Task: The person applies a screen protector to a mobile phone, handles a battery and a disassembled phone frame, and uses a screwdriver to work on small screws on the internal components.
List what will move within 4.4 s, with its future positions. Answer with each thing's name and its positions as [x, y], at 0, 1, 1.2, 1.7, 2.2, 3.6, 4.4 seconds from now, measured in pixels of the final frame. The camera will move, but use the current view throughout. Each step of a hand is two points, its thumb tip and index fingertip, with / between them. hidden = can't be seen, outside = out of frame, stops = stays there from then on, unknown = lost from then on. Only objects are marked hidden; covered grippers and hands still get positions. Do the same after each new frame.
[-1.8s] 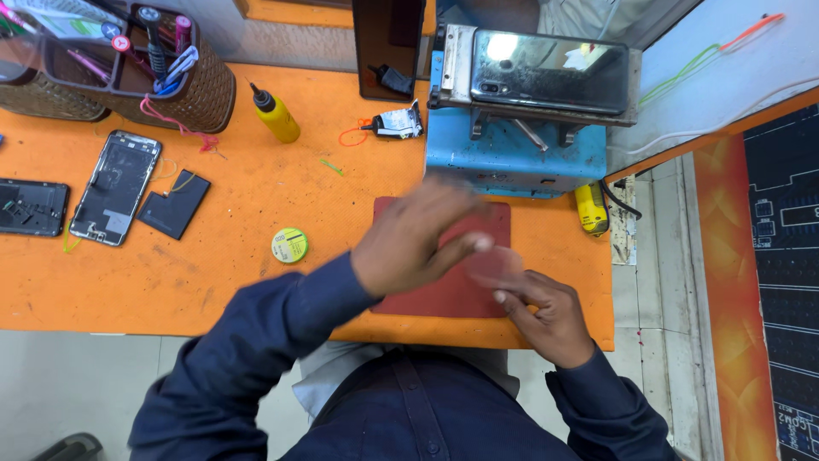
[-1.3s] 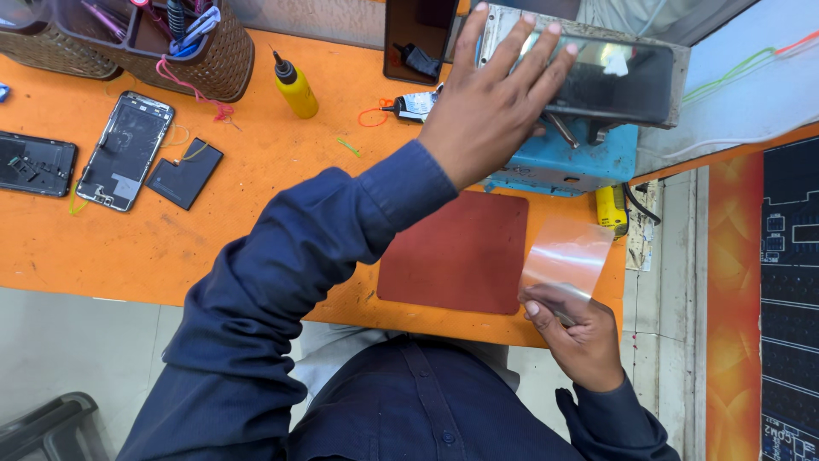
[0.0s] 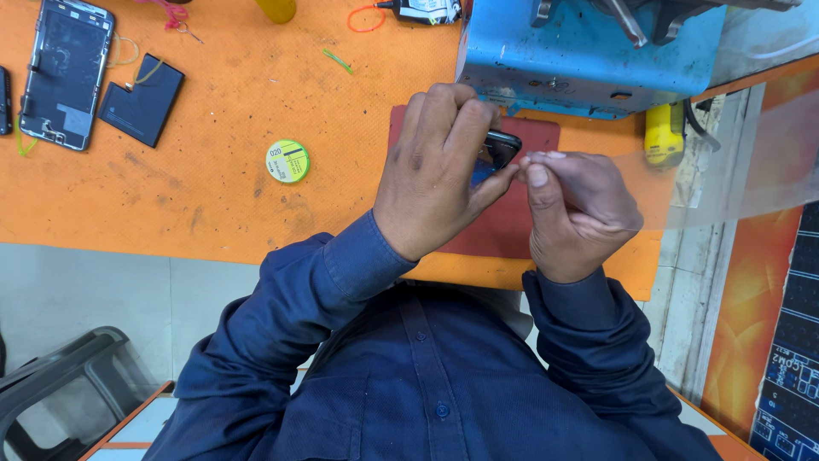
clear plastic sheet: [697, 173] [629, 280] [649, 267] [551, 270] [572, 288] [494, 276] [565, 288]
black smartphone with blue wallpaper: [493, 151] [482, 130] [484, 129] [486, 132] [485, 142] [481, 143] [473, 145]
left hand: [513, 166]/[494, 115] [500, 165]/[493, 111] [494, 169]/[493, 112] [490, 180]/[489, 118] [495, 171]/[487, 128] [486, 167]/[493, 126] [490, 176]/[487, 133]
right hand: [533, 166]/[545, 156] [525, 154]/[537, 149] [524, 153]/[537, 149] [526, 160]/[537, 155] [518, 169]/[532, 170] [519, 175]/[521, 159] [520, 169]/[530, 164]

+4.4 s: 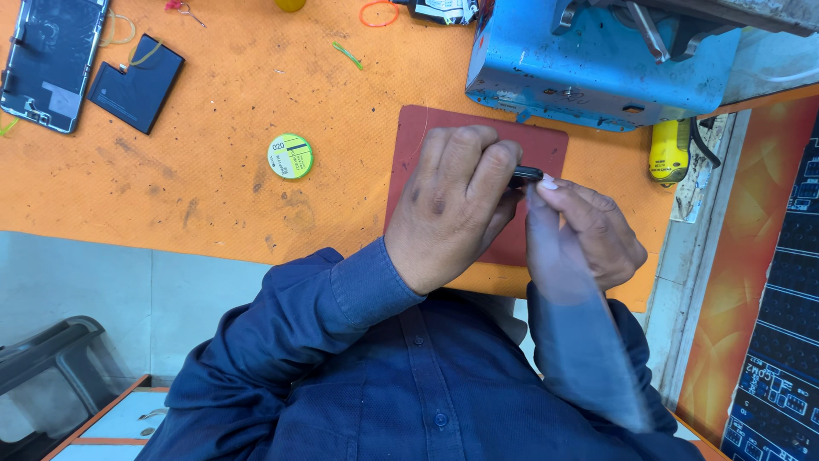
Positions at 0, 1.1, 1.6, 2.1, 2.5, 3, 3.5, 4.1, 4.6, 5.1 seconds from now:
clear plastic sheet: [582, 314] [462, 137] stops
black smartphone with blue wallpaper: [518, 177] [430, 239] [420, 210] [411, 168] [424, 163] [436, 148] [446, 143] [450, 156] [434, 176] [416, 183]
small metal razor blade: hidden hidden hidden hidden [479, 144] [470, 121] [475, 120] hidden hidden hidden
left hand: [510, 195]/[514, 154] [456, 269]/[422, 254] [448, 220]/[401, 182] [443, 173]/[401, 127] [452, 169]/[412, 117] [461, 155]/[424, 107] [462, 160]/[433, 108] [470, 167]/[438, 116] [465, 183]/[422, 166] [456, 196]/[412, 190]
right hand: [540, 189]/[552, 187] [542, 166]/[546, 147] [504, 119]/[505, 118] [508, 126]/[511, 120] [487, 140]/[501, 136] [477, 132]/[481, 109] [480, 128]/[488, 118] [485, 142]/[487, 137] [455, 177]/[460, 167] [439, 195]/[443, 177]

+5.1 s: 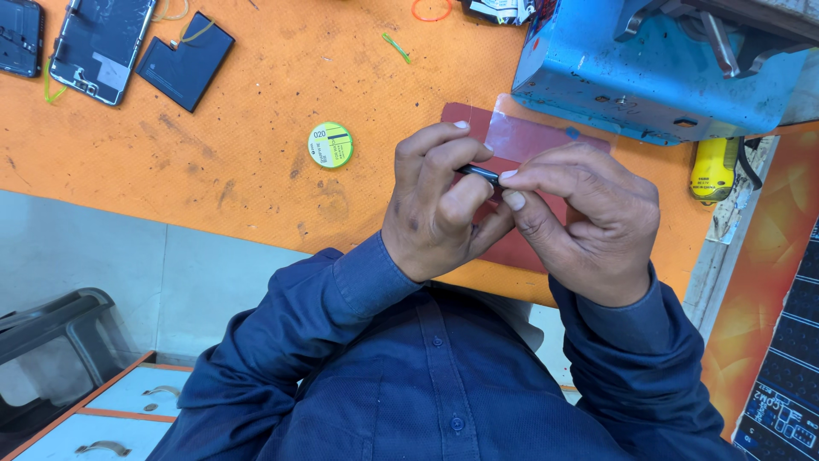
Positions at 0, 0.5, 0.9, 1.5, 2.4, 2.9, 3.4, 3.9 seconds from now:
left hand: [517, 193]/[483, 184] [510, 185]/[476, 189] [511, 183]/[474, 185] [513, 182]/[466, 187] [522, 189]/[480, 180] stops

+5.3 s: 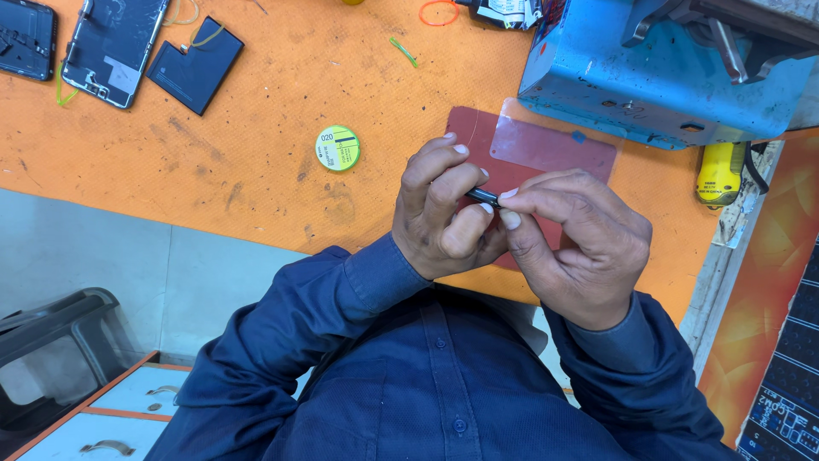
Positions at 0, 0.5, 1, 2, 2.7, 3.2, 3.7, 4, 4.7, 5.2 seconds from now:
clear plastic sheet: [553, 141] [553, 141] [553, 141] [553, 141] [562, 142] [731, 181] [627, 327] [566, 315] [603, 328] [585, 320]
black smartphone with blue wallpaper: [482, 197] [476, 199] [475, 201] [482, 197] [484, 196] [488, 196] [480, 188] [482, 188] [491, 186] [497, 183]
small metal razor blade: hidden hidden hidden [567, 176] [620, 168] [649, 163] stops
left hand: [523, 203]/[484, 211] [520, 208]/[478, 209] [520, 208]/[474, 206] [518, 199]/[470, 200] [516, 195]/[467, 197] [522, 196]/[475, 197] [523, 196]/[481, 191] [511, 194]/[483, 189] [516, 193]/[486, 184] [522, 190]/[487, 182]
right hand: [507, 208]/[515, 197] [501, 209]/[511, 199] [503, 211]/[513, 201] [580, 185]/[587, 181] [603, 151]/[636, 150] [615, 222]/[629, 199] [519, 215]/[538, 207] [513, 210]/[536, 202] [515, 204]/[535, 199] [516, 201]/[538, 194]

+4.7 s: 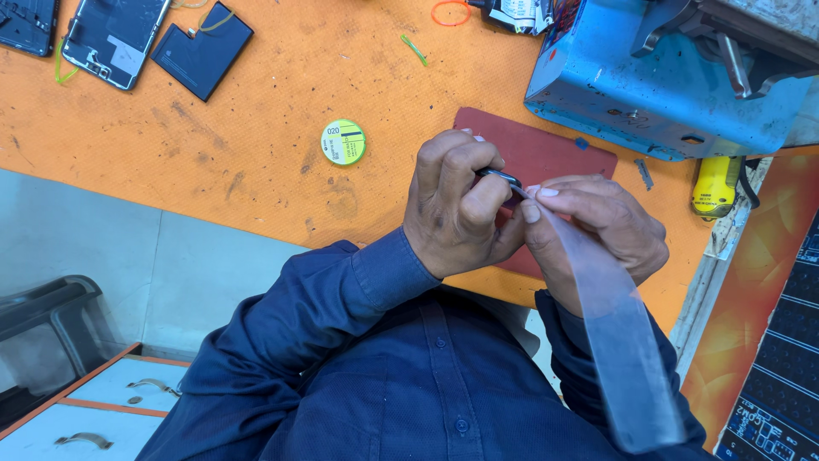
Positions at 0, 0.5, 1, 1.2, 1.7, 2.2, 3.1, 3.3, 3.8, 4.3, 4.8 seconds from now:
clear plastic sheet: [617, 327] [599, 318] [705, 146] [675, 90] [567, 91] [510, 91] [492, 96] stops
black smartphone with blue wallpaper: [504, 184] [509, 182] [518, 164] [519, 200] [517, 227] [509, 229] [497, 220] stops
left hand: [526, 193]/[502, 181] [531, 191]/[502, 179] [522, 160]/[526, 129] [516, 163]/[512, 138] [488, 197]/[490, 165] [481, 207]/[464, 160] [467, 222]/[461, 179] [465, 224]/[461, 180] [463, 227]/[463, 184] [463, 232]/[465, 184] [439, 217]/[436, 172]
right hand: [525, 203]/[546, 199] [526, 201]/[550, 195] [552, 150]/[563, 145] [541, 151]/[551, 140] [518, 165]/[517, 158] [500, 167]/[507, 150] [487, 258]/[515, 180] [487, 259]/[517, 179] [487, 262]/[518, 185] [483, 257]/[510, 176] [482, 259]/[518, 176]

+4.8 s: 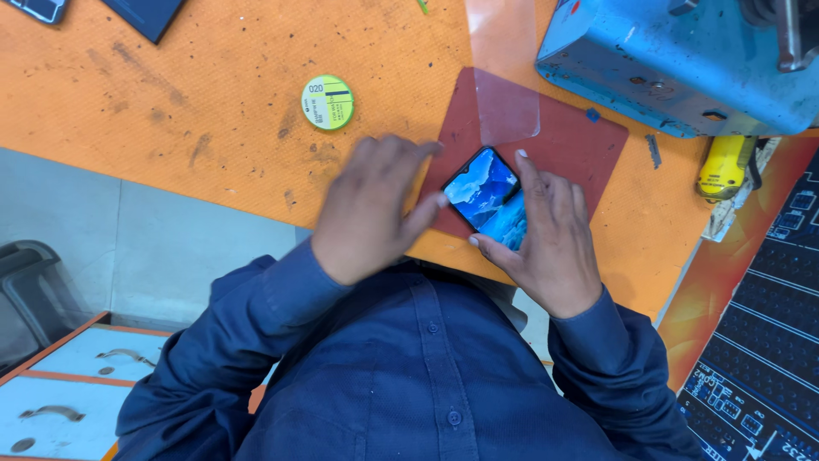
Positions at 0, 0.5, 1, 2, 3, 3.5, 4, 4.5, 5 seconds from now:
clear plastic sheet: [504, 59] [504, 59] [504, 59] [504, 59] [504, 59] [508, 53] [514, 51] [524, 46] [522, 55]
small green-yellow wire spool: [328, 102] [330, 111] [359, 262] [513, 239] [402, 171] [406, 69] outside outside [433, 10]
left hand: [435, 198]/[432, 145] [339, 127]/[322, 100] [380, 266]/[390, 238] [454, 275]/[438, 281] [405, 159]/[417, 146] [438, 85]/[425, 64] outside outside [456, 22]/[452, 13]
right hand: [477, 242]/[524, 151] [456, 232]/[459, 173] [465, 268]/[454, 273] [546, 236]/[519, 241] [601, 176]/[601, 187] [548, 112]/[567, 115] [519, 96]/[556, 79] [546, 97]/[554, 97] [547, 101]/[557, 99]

